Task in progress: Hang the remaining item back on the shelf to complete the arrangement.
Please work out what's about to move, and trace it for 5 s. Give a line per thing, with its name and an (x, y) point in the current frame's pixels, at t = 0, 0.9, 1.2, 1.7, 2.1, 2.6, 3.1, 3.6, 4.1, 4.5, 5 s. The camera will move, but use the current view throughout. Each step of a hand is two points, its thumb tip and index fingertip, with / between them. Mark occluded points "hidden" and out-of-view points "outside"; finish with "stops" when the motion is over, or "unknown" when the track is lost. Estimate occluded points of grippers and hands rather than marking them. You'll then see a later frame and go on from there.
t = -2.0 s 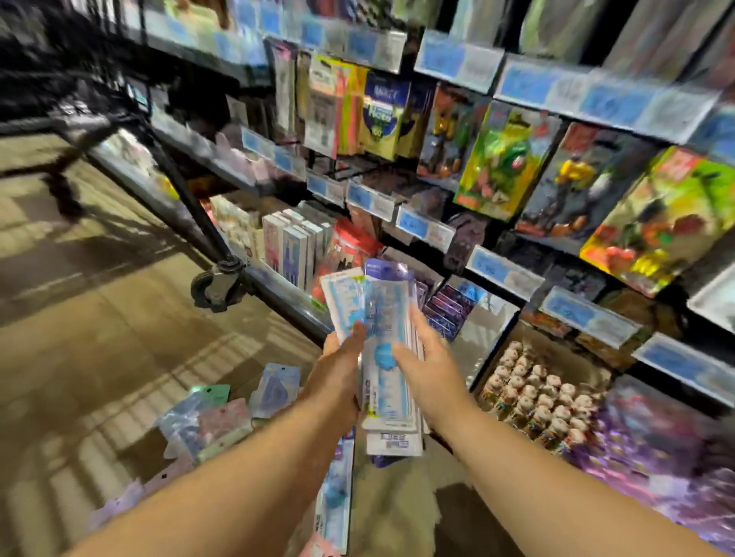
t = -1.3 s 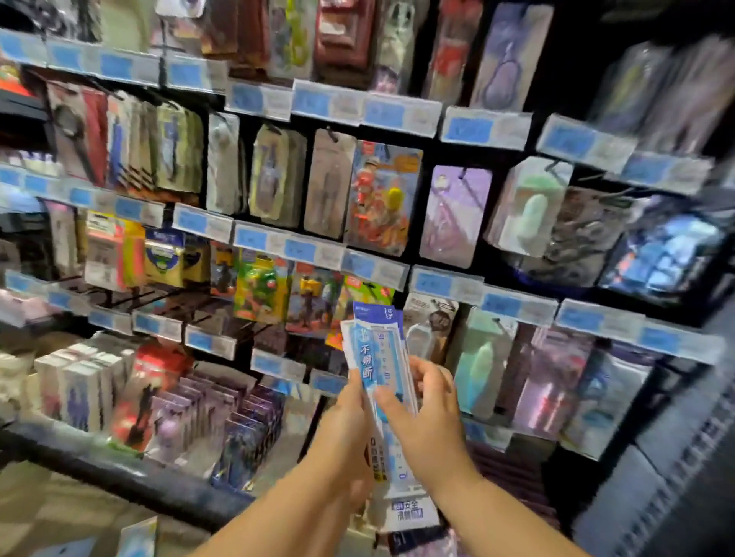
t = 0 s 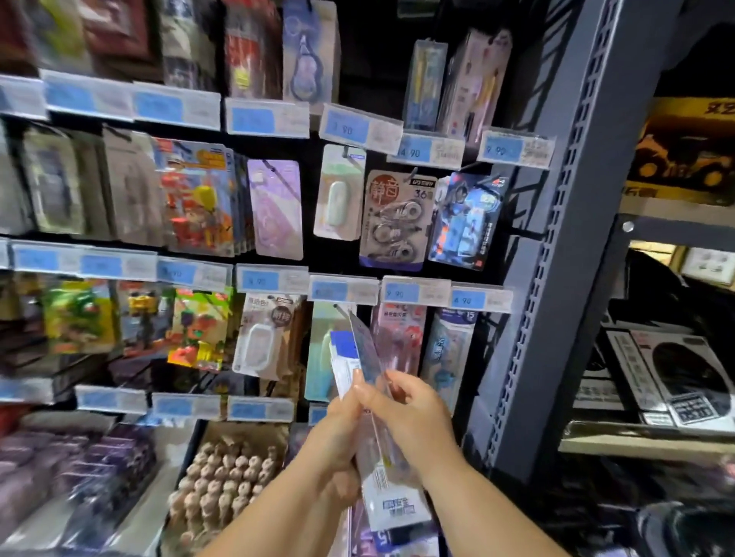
blue packaged 15 cm ruler: (374, 396) (304, 425) (315, 426) (348, 417) (405, 420) (461, 403) (466, 383) (445, 373) (447, 356) stops
blue packaged 15 cm ruler: hidden (264, 440) (269, 445) (275, 460) (310, 461) (377, 448) (387, 436) (392, 425) (386, 419) (380, 418) (359, 420)
left hand: (371, 375)/(392, 389) (292, 411)/(286, 401) (295, 414)/(291, 403) (288, 411)/(280, 406) (317, 416)/(310, 409) (378, 408)/(374, 402) (384, 398)/(389, 399) (386, 394)/(389, 390) (359, 379)/(377, 382) (338, 378)/(383, 385) (322, 389)/(350, 396)
right hand: (355, 389)/(366, 406) (300, 414)/(297, 419) (317, 413)/(307, 424) (348, 403)/(334, 390) (387, 396)/(377, 383) (464, 386)/(466, 380) (471, 367)/(474, 354) (463, 365)/(475, 350) (370, 405)/(378, 398) (351, 421)/(368, 393) (362, 411)/(364, 421)

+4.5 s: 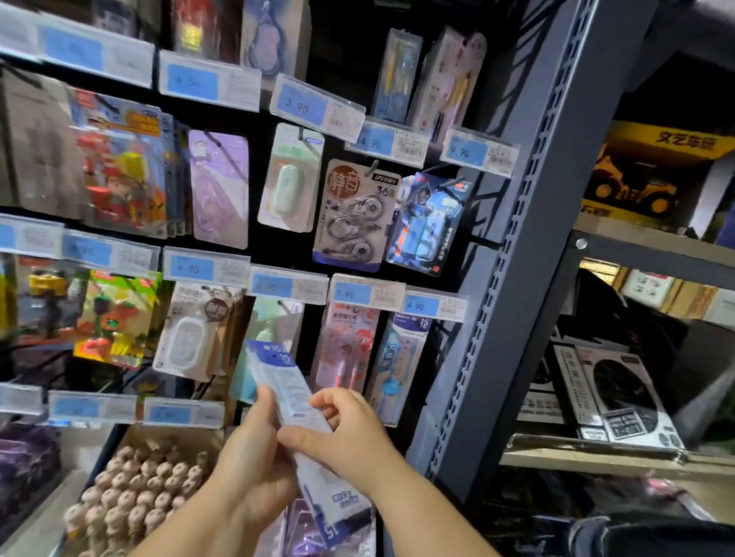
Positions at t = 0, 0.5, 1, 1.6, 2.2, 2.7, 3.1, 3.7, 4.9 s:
blue packaged 15 cm ruler: (308, 434) (285, 434) (327, 411) (407, 393) (381, 368) (381, 368) (381, 368) hidden hidden
blue packaged 15 cm ruler: hidden hidden (262, 439) (278, 436) (275, 435) (271, 413) (341, 389) (406, 391) (381, 373)
left hand: (271, 384)/(322, 393) (252, 395)/(286, 403) (266, 417)/(271, 399) (281, 414)/(287, 400) (240, 394)/(285, 399) (252, 413)/(277, 404) (252, 411)/(272, 401) (255, 404)/(279, 404) (236, 402)/(287, 407)
right hand: (279, 434)/(305, 402) (295, 422)/(296, 434) (332, 405)/(330, 394) (420, 386)/(420, 373) (302, 399)/(307, 409) (277, 438)/(282, 424) (354, 409)/(346, 402) (411, 409)/(405, 400) (247, 467)/(276, 423)

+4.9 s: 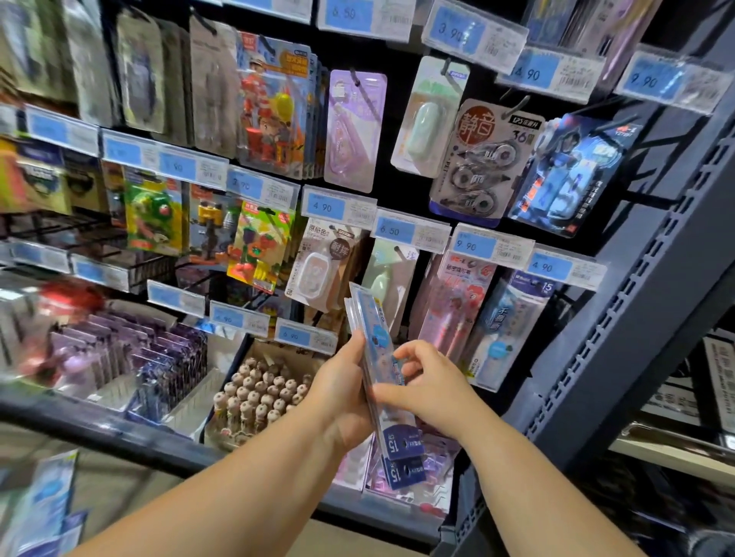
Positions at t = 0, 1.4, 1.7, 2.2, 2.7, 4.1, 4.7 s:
blue packaged 15 cm ruler: (384, 373) (369, 356) (418, 342) (516, 359) (511, 346) (506, 326) (506, 326)
blue packaged 15 cm ruler: hidden (295, 414) (302, 421) (382, 411) (401, 398) (364, 393) (398, 350)
blue packaged 15 cm ruler: hidden hidden hidden hidden hidden (303, 375) (326, 395)
left hand: (361, 331)/(402, 344) (325, 380)/(329, 361) (334, 386)/(341, 373) (388, 377)/(397, 367) (391, 349)/(406, 352) (325, 337)/(325, 335) (350, 371)/(349, 359)
right hand: (369, 387)/(392, 356) (389, 344)/(396, 336) (416, 338)/(429, 322) (520, 351)/(522, 330) (522, 333)/(528, 325) (380, 419)/(378, 386) (434, 338)/(442, 329)

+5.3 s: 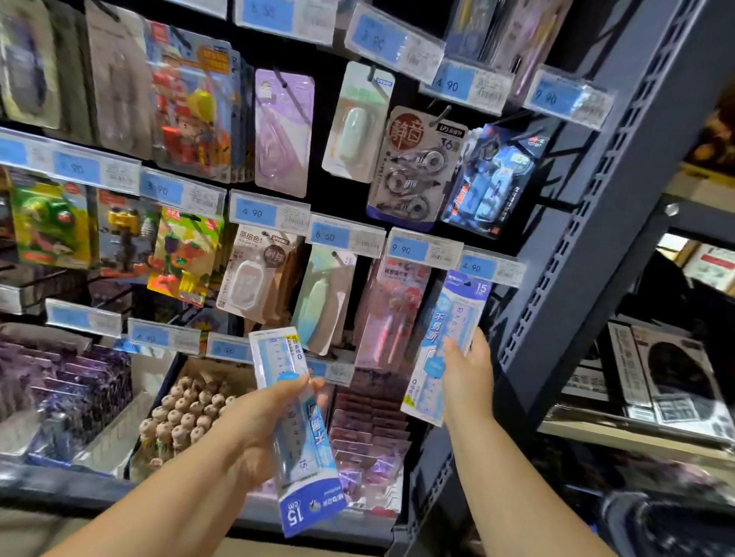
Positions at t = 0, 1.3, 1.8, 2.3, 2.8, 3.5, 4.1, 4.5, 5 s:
blue packaged 15 cm ruler: (446, 347) (443, 337) (445, 319) (445, 319) (445, 319) hidden hidden hidden hidden
blue packaged 15 cm ruler: (296, 430) (307, 410) (275, 377) (352, 365) (443, 356) (449, 340) (434, 330) hidden hidden
left hand: (313, 379)/(325, 387) (301, 348)/(316, 354) (245, 326)/(284, 328) (300, 400)/(293, 377) (405, 377)/(398, 387) (423, 375)/(419, 372) (252, 403)/(244, 401) outside outside
right hand: (448, 339)/(451, 319) (454, 334)/(467, 325) (311, 419)/(309, 385) (401, 332)/(404, 329) (431, 346)/(451, 331) (449, 337)/(469, 322) (293, 357)/(293, 355) (58, 513)/(70, 516) outside

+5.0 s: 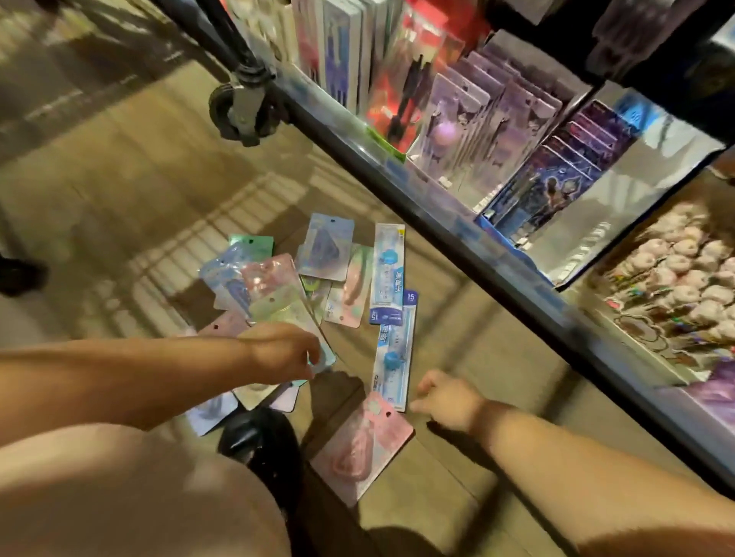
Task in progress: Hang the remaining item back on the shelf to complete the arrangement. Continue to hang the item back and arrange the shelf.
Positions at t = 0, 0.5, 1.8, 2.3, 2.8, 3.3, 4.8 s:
blue packaged 15 cm ruler: (388, 273) (388, 273) (388, 273) (387, 270) (380, 291) (327, 303) (282, 280)
blue packaged 15 cm ruler: (394, 351) (394, 351) (394, 351) (394, 351) (394, 351) (394, 351) (292, 283)
pink correction tape pack: (362, 448) (357, 440) (312, 281) (312, 274) (312, 267) (312, 267) (332, 290)
left hand: (317, 369)/(316, 361) (321, 365)/(326, 356) (320, 284)/(308, 276) (319, 284)/(309, 261) (341, 277)/(320, 234) (315, 307)/(300, 300) (289, 291)/(284, 268)
right hand: (411, 406)/(418, 401) (381, 421)/(402, 411) (390, 295)/(416, 293) (377, 287)/(394, 292) (395, 309)/(393, 288) (396, 313)/(420, 329) (338, 305)/(351, 302)

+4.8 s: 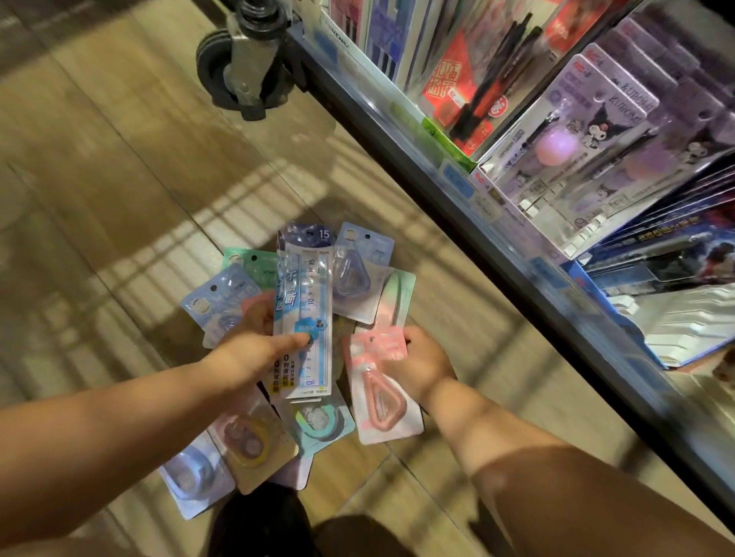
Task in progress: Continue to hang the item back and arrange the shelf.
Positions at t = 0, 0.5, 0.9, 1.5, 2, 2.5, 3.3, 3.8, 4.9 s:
blue packaged 15 cm ruler: (296, 319) (308, 323) (307, 270) (258, 247) (237, 234) hidden hidden hidden hidden
blue packaged 15 cm ruler: (307, 312) (320, 317) (323, 264) (276, 243) (260, 223) (298, 192) hidden hidden hidden
pink correction tape pack: (382, 385) (373, 349) (317, 334) (281, 311) (263, 313) (300, 375) hidden hidden hidden
pink-green pen-shaped correction tape pack: (393, 310) (393, 310) (393, 310) (406, 337) (424, 360) (399, 357) hidden hidden hidden
left hand: (306, 339)/(299, 304) (322, 351)/(330, 317) (329, 333)/(314, 303) (287, 309)/(277, 291) (281, 297)/(270, 279) (318, 277)/(321, 256) unknown
right hand: (369, 357)/(382, 346) (387, 320)/(381, 306) (352, 294)/(361, 306) (392, 338)/(428, 319) (408, 353)/(446, 340) (375, 334)/(403, 281) unknown

